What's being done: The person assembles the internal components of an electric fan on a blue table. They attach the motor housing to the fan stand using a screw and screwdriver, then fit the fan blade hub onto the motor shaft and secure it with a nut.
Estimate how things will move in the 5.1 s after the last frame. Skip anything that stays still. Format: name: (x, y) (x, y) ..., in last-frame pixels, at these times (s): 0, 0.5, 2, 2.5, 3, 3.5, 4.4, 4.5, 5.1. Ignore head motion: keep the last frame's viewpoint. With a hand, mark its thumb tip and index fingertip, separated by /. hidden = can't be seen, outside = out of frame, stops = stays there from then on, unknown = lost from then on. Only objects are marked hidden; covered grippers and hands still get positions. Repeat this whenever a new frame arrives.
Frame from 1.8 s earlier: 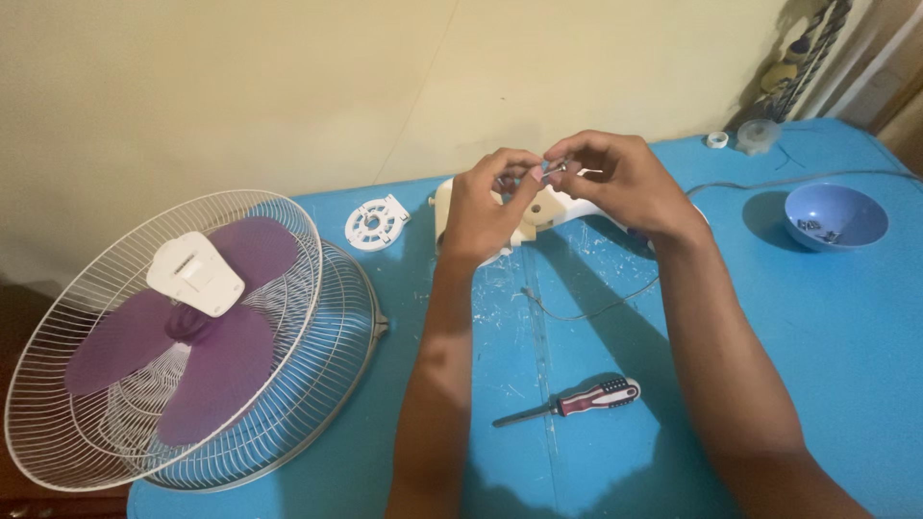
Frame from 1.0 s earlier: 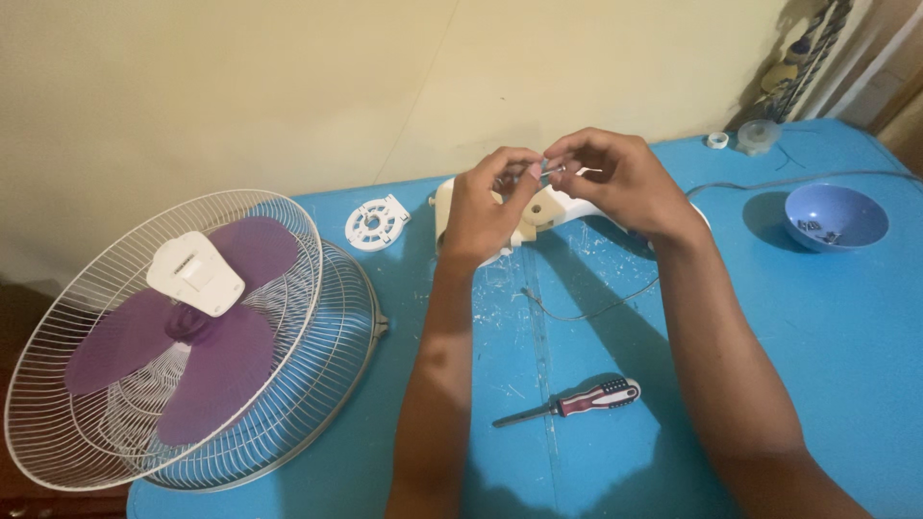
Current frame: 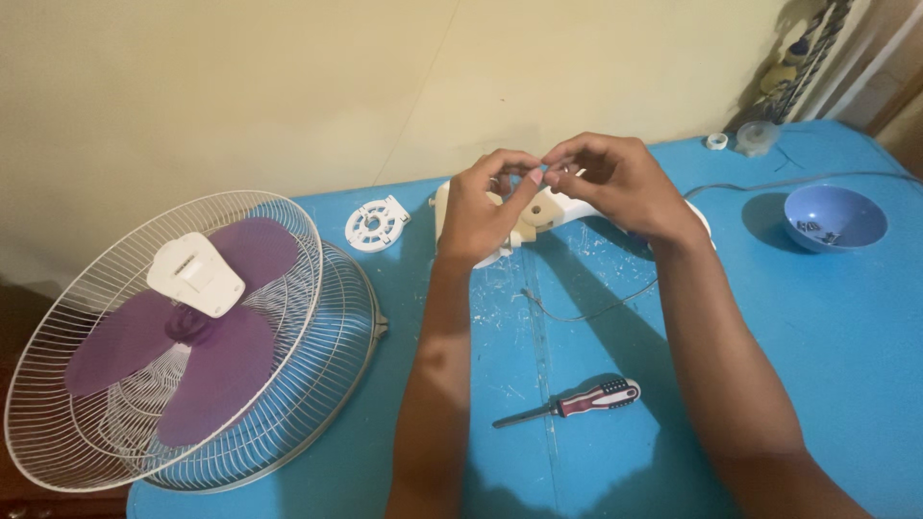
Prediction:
white fan stand with motor housing: (558, 212) (558, 212) (558, 212) (558, 212) (558, 212) (558, 212) (577, 190) (576, 190) (569, 180)
metal bolt: (547, 170) (554, 169) (546, 172) (546, 177) (539, 171) (568, 174) (613, 174) (629, 174) (620, 172)
left hand: (539, 176)/(537, 167) (543, 187)/(543, 166) (540, 183)/(532, 161) (532, 171)/(536, 169) (542, 184)/(536, 167) (569, 263)/(564, 258) (557, 221)/(546, 201) (548, 218)/(533, 183) (542, 247)/(530, 190)
right hand: (549, 180)/(545, 165) (553, 183)/(556, 153) (560, 149)/(549, 192) (549, 186)/(545, 175) (551, 172)/(543, 183) (574, 180)/(576, 182) (618, 164)/(618, 155) (628, 163)/(633, 154) (626, 163)/(626, 158)

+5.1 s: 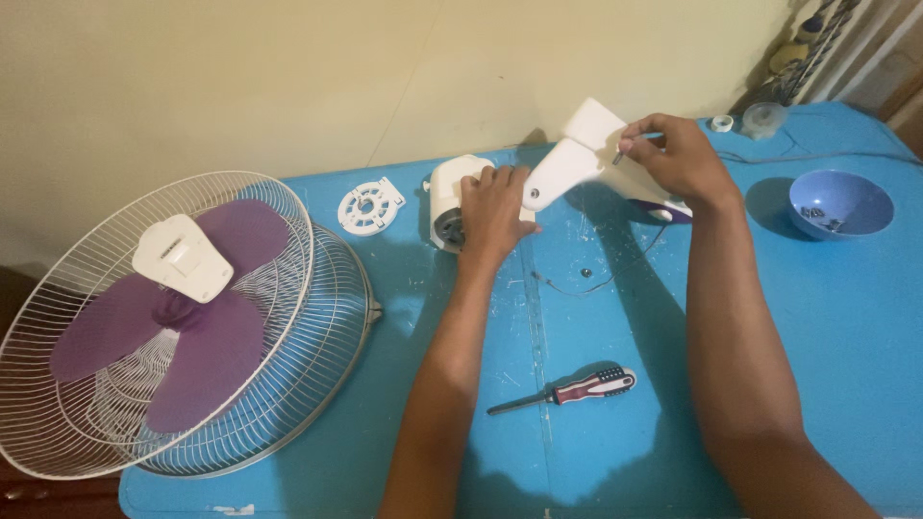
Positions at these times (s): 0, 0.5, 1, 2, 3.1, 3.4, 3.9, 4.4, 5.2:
metal bolt: (619, 156) (613, 157) (589, 151) (599, 168) (538, 197) stops
right hand: (625, 146)/(625, 141) (619, 146)/(621, 141) (595, 146)/(599, 132) (596, 163)/(603, 149) (540, 206)/(541, 189) (538, 207)/(546, 196) (563, 203)/(557, 191) (565, 215)/(544, 197) (549, 212)/(546, 195)

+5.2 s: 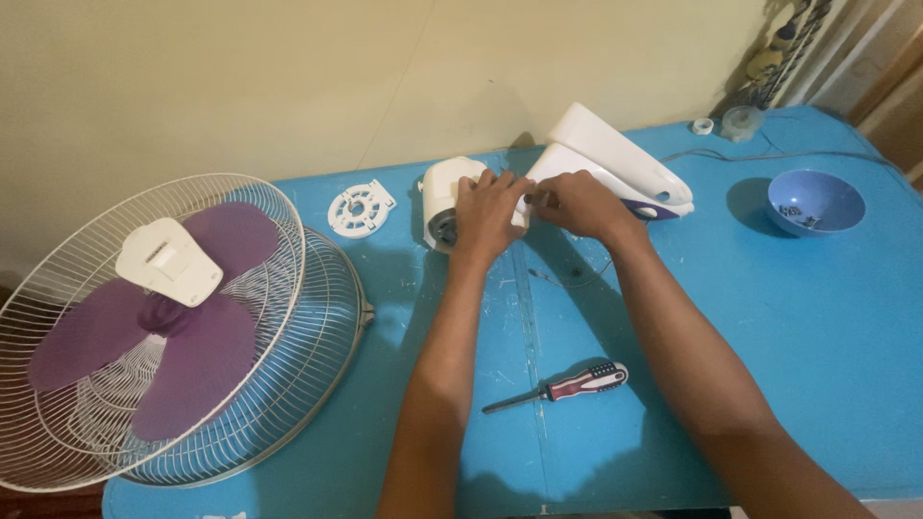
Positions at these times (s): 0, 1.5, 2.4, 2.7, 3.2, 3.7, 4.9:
metal bolt: (528, 198) (528, 197) (528, 198) (528, 198) (526, 196) (524, 194) (521, 295)
left hand: (519, 230)/(531, 183) (521, 230)/(532, 182) (529, 203)/(531, 197) (524, 199)/(527, 195) (522, 199)/(523, 192) (517, 192)/(514, 188) (524, 235)/(527, 172)
right hand: (540, 213)/(536, 197) (549, 183)/(531, 194) (541, 189)/(533, 195) (542, 190)/(532, 194) (544, 185)/(537, 191) (545, 187)/(535, 194) (538, 193)/(531, 191)

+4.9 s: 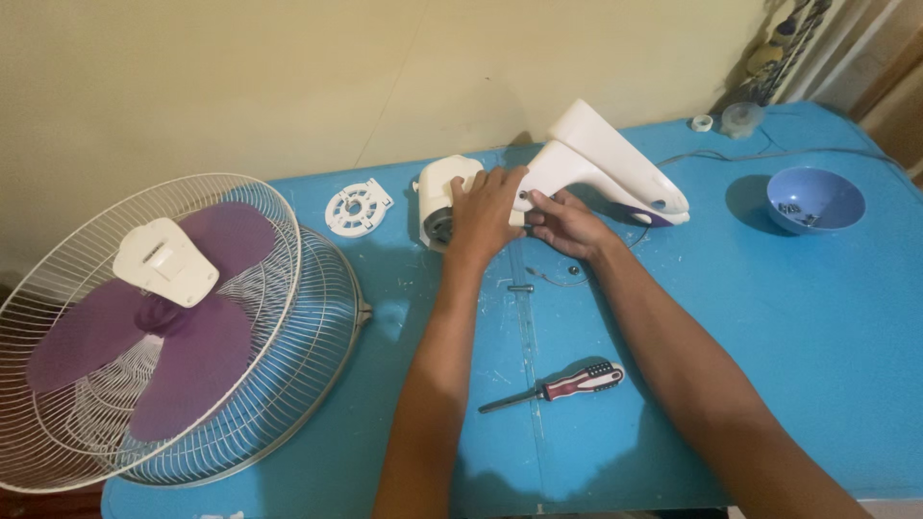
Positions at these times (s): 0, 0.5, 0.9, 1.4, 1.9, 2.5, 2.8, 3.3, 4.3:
right hand: (535, 192)/(529, 190) (530, 197)/(526, 194) (530, 197)/(525, 195) (575, 253)/(578, 241) (573, 257)/(572, 259) (546, 206)/(539, 206) (539, 209)/(535, 203) (539, 196)/(529, 196) (537, 195)/(525, 191)

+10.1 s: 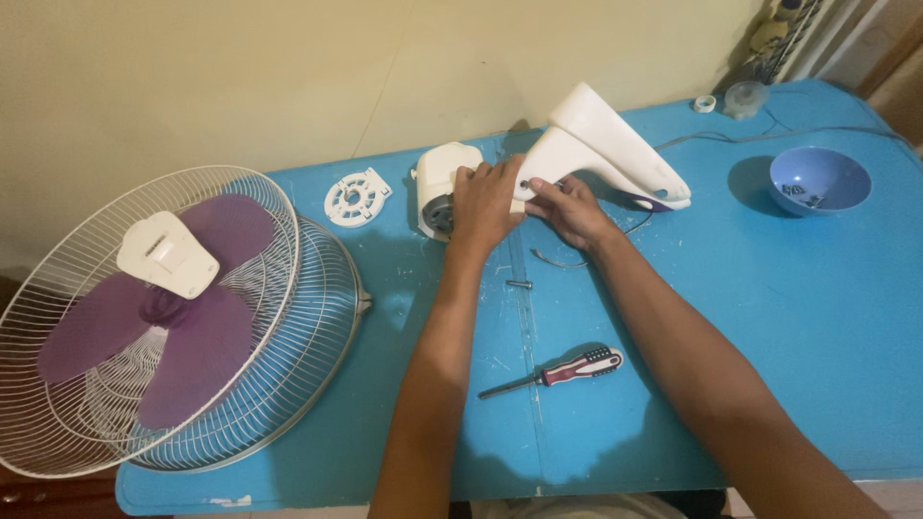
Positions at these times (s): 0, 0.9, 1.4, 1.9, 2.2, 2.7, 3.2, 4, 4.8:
metal bolt: (519, 284) (521, 223) (522, 186) stops
left hand: (521, 218)/(520, 157) (543, 259)/(547, 249) (525, 193)/(526, 183) (528, 190)/(524, 185) (527, 189)/(527, 181) (520, 182)/(518, 171) (521, 185)/(522, 181) (523, 198)/(520, 171) (509, 189)/(522, 173)

